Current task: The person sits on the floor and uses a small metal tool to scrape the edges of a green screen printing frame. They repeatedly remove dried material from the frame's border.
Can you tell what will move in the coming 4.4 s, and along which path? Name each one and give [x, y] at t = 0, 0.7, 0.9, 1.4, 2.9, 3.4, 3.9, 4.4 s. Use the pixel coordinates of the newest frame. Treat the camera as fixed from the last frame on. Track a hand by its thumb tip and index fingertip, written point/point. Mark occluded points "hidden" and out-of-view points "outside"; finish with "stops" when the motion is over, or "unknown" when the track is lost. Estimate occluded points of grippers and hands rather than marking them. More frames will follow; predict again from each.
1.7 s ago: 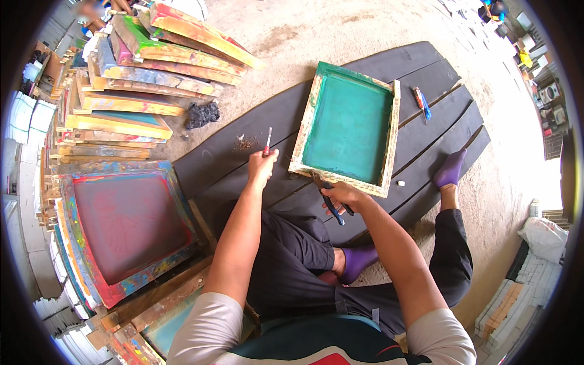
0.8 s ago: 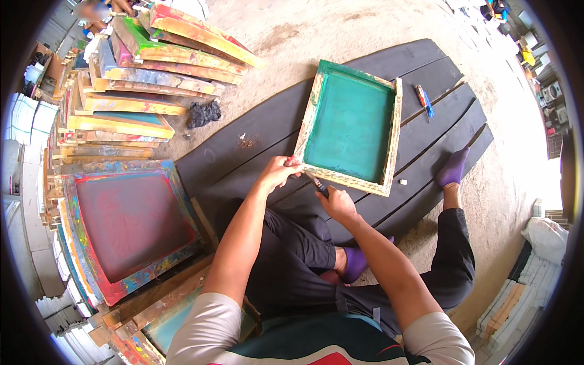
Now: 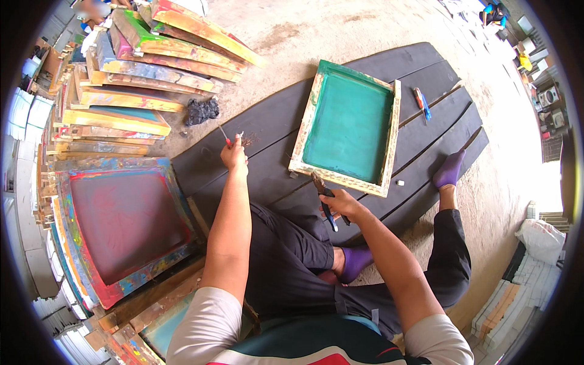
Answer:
red-handled screwdriver: [227, 140] [248, 140] [250, 139] [272, 144] [246, 138] [253, 138] [287, 156] [281, 151]
blue-handled pliers: [325, 196] [323, 194] [326, 190] [321, 186] [320, 192] [318, 184] [312, 186] [307, 182]
left hand: [239, 133]/[239, 144] [258, 137]/[258, 145] [261, 138]/[260, 147] [283, 149]/[280, 156] [257, 136]/[257, 145] [263, 137]/[263, 146] [295, 163]/[292, 166] [288, 161]/[285, 163]
right hand: [319, 196]/[322, 201] [316, 187]/[317, 195] [316, 190]/[323, 198] [318, 192]/[329, 191] [314, 187]/[316, 194] [313, 189]/[322, 191] [309, 192]/[320, 192] [302, 186]/[308, 181]

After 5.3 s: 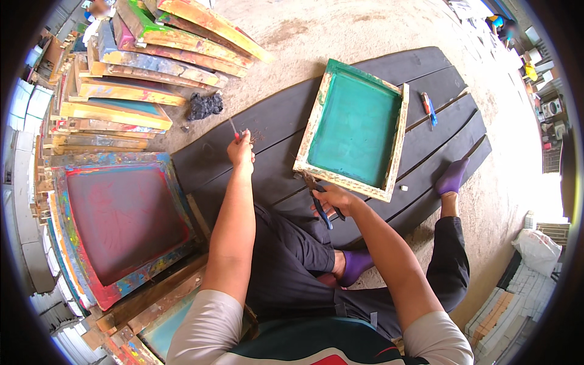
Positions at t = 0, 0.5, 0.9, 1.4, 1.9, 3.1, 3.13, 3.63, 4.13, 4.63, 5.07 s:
red-handled screwdriver: [236, 134] [256, 135] [287, 151] [286, 145] [226, 138] [285, 153] [285, 153] [279, 144] [237, 135] [247, 135] [256, 137]
blue-handled pliers: [318, 196] [318, 184] [321, 184] [313, 182] [314, 193] [314, 186] [314, 185] [311, 184] [319, 194] [319, 191] [312, 182]
left hand: [249, 130]/[250, 140] [268, 136]/[265, 145] [296, 158]/[293, 162] [292, 151]/[290, 156] [238, 129]/[238, 140] [293, 159]/[287, 165] [294, 161]/[288, 166] [287, 154]/[285, 157] [251, 131]/[250, 139] [261, 133]/[260, 141] [269, 137]/[268, 145]
right hand: [314, 191]/[314, 196] [315, 191]/[327, 189] [317, 189]/[325, 178] [305, 187]/[308, 183] [310, 193]/[312, 199] [311, 191]/[322, 188] [311, 192]/[322, 190] [307, 190]/[316, 191] [311, 188]/[314, 194] [311, 181]/[314, 195] [308, 188]/[320, 190]

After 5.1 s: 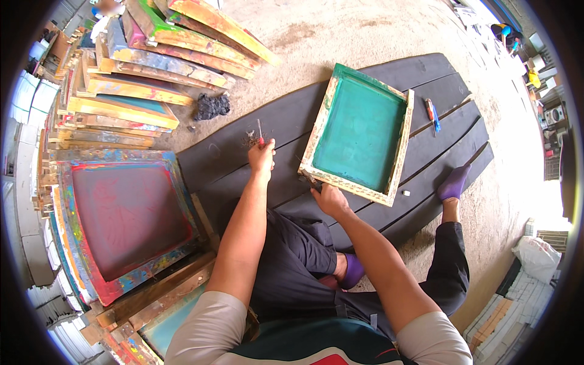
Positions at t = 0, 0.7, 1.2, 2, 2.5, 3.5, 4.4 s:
green screen printing frame: [360, 133] [360, 133] [360, 133] [366, 135] [365, 133] [360, 151] [362, 151]
red-handled screwdriver: [261, 139] [282, 144] [258, 135] [273, 161] [284, 162] [274, 166] [275, 167]
blue-handled pliers: [316, 185] [310, 182] [330, 189] [292, 189] [293, 193] [283, 198] [284, 199]
left hand: [274, 139]/[273, 147] [291, 153]/[288, 157] [264, 130]/[270, 145] [291, 166]/[288, 159] [297, 174]/[292, 157] [286, 178]/[286, 163] [288, 179]/[286, 162]
right hand: [312, 190]/[323, 193] [306, 189]/[314, 177] [326, 192]/[330, 194] [390, 185]/[400, 184] [381, 176]/[389, 178] [392, 194]/[396, 189] [392, 187]/[400, 188]

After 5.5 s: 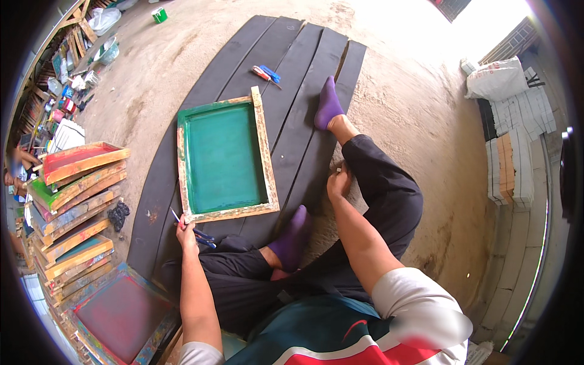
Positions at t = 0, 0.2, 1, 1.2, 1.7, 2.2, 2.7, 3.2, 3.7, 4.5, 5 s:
green screen printing frame: [224, 158] [224, 158] [222, 160] [222, 158] [239, 162] [240, 165] [235, 169] [235, 169] [233, 167] stops
red-handled screwdriver: [178, 220] [178, 220] [180, 224] [180, 222] [190, 217] [198, 219] [207, 215] [203, 216] [215, 214] stops
blue-handled pliers: [203, 238] [202, 238] [202, 241] [204, 241] [210, 239] [219, 225] [204, 223] [207, 225] [183, 218] [199, 223] [200, 222]
left hand: [193, 223]/[184, 212] [192, 223]/[184, 212] [193, 226]/[183, 214] [196, 227]/[185, 213] [202, 224]/[193, 211] [212, 219]/[204, 206] [208, 217]/[208, 208] [207, 224]/[216, 219] [187, 221]/[179, 214] [203, 226]/[198, 221] [204, 227]/[200, 221]
right hand: [337, 172]/[343, 161] [334, 178]/[339, 169] [265, 179]/[277, 169] [261, 179]/[272, 173] [280, 190]/[293, 176] [218, 236]/[216, 222] [217, 231]/[216, 218] [207, 229]/[210, 219] [221, 220]/[221, 213] stops

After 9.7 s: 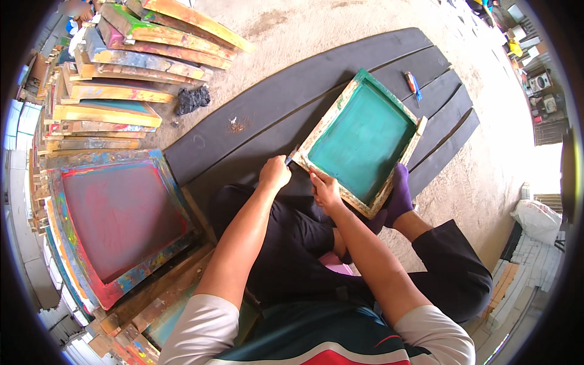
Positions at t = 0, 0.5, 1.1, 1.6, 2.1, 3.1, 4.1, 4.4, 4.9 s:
right hand: [313, 177]/[311, 175] [314, 174]/[310, 171] [316, 168]/[307, 166] [317, 167]/[316, 162] [314, 171]/[315, 163] [316, 167]/[315, 162] [315, 170]/[314, 164] [316, 169]/[315, 161] [318, 164]/[316, 157]

